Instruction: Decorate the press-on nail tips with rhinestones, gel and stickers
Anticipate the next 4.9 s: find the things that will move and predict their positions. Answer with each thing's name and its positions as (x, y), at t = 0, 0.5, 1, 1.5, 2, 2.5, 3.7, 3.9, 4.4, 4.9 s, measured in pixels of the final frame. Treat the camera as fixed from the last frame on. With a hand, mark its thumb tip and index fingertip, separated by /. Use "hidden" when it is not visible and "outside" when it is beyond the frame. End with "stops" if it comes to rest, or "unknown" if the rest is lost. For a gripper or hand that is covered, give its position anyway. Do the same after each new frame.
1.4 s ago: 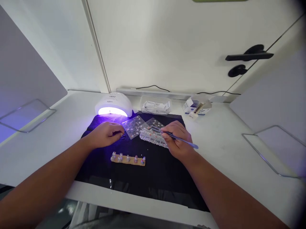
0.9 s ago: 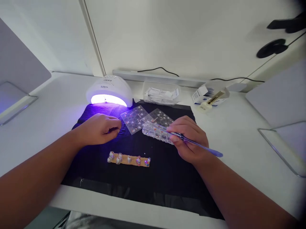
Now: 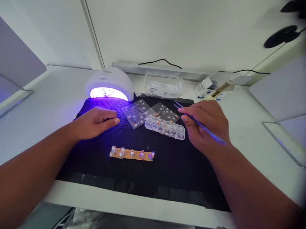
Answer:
blue tweezers: (201, 125) (188, 117) (184, 117) (177, 112) (200, 98) (181, 111) (178, 117) stops
left hand: (119, 120)/(103, 124) (119, 123)/(109, 129) (118, 122)/(113, 126) (117, 122)/(114, 125) (118, 123)/(114, 126) (118, 125)/(117, 127) (110, 108)/(97, 114) (105, 108)/(92, 111) (110, 112)/(96, 112) (111, 113)/(100, 116)
right hand: (182, 115)/(175, 111) (185, 113)/(176, 108) (186, 113)/(174, 105) (183, 117)/(174, 114) (200, 108)/(192, 100) (189, 113)/(183, 113) (195, 105)/(198, 114) (198, 103)/(206, 95) (219, 87)/(225, 84) (204, 95)/(207, 93)

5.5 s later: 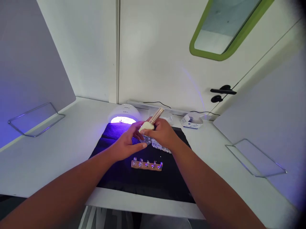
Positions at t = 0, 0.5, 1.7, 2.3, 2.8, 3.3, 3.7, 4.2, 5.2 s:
cream gel bottle: (146, 127) (137, 129) (145, 138) (145, 138) (145, 138) (144, 138) (143, 137) (139, 137) (139, 138)
gold cap with brush: (156, 116) (150, 123) (159, 132) (159, 133) (164, 131) (175, 129) (179, 145) (174, 148) (174, 146)
left hand: (146, 142)/(145, 122) (143, 136)/(141, 135) (144, 143)/(141, 144) (143, 142)/(140, 144) (143, 142)/(141, 143) (143, 143)/(141, 143) (141, 142)/(137, 143) (137, 141)/(135, 143) (137, 141)/(136, 143)
right hand: (142, 130)/(146, 128) (145, 124)/(146, 123) (155, 132)/(156, 130) (154, 134)/(156, 133) (158, 133)/(159, 128) (171, 129)/(172, 126) (176, 144)/(172, 143) (169, 150)/(170, 148) (170, 147)/(171, 147)

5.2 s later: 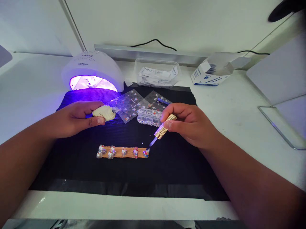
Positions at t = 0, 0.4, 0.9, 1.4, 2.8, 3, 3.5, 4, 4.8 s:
gold cap with brush: (165, 127) (164, 132) (164, 129) (165, 134) (168, 126) (164, 129) (168, 125) (163, 132) (169, 123)
right hand: (160, 125)/(163, 123) (159, 129)/(162, 129) (158, 127)/(162, 126) (161, 132)/(163, 130) (162, 124)/(167, 123) (159, 126)/(162, 125) (164, 123)/(168, 121) (158, 130)/(162, 130) (163, 122)/(167, 120)

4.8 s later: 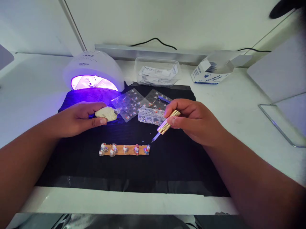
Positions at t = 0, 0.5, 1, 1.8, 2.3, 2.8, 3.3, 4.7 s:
cream gel bottle: (107, 114) (110, 116) (115, 121) (122, 127) (117, 125) (109, 114) (110, 116) (113, 117)
gold cap with brush: (169, 122) (174, 113) (172, 111) (154, 123) (162, 116) (158, 131) (155, 134) (153, 128)
left hand: (107, 121)/(107, 121) (111, 123)/(110, 123) (116, 129)/(118, 124) (123, 135)/(122, 132) (118, 134)/(118, 131) (109, 120)/(109, 121) (110, 122)/(110, 121) (113, 123)/(113, 121)
right hand: (163, 120)/(167, 119) (175, 110)/(174, 107) (171, 105)/(173, 104) (152, 122)/(155, 120) (158, 113)/(161, 112) (153, 129)/(157, 126) (150, 132)/(152, 131) (150, 125)/(150, 126)

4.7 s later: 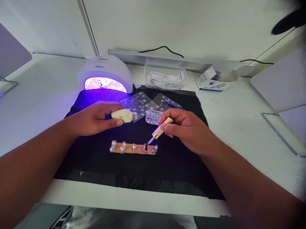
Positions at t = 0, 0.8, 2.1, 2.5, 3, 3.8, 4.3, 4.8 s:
cream gel bottle: (123, 116) (123, 116) (122, 116) (124, 118) (127, 122) (130, 126) (123, 122) (123, 120)
gold cap with brush: (162, 128) (162, 131) (165, 128) (183, 116) (180, 116) (168, 122) (177, 122) (167, 136)
left hand: (123, 121)/(123, 120) (124, 121)/(122, 121) (123, 121)/(122, 121) (124, 124)/(122, 123) (126, 129)/(126, 127) (130, 133)/(133, 129) (123, 128)/(126, 125) (122, 127)/(125, 124)
right hand: (159, 126)/(159, 126) (159, 129)/(161, 129) (162, 126)/(163, 127) (180, 113)/(181, 111) (176, 113)/(178, 111) (164, 121)/(165, 118) (176, 119)/(175, 118) (163, 134)/(164, 133)

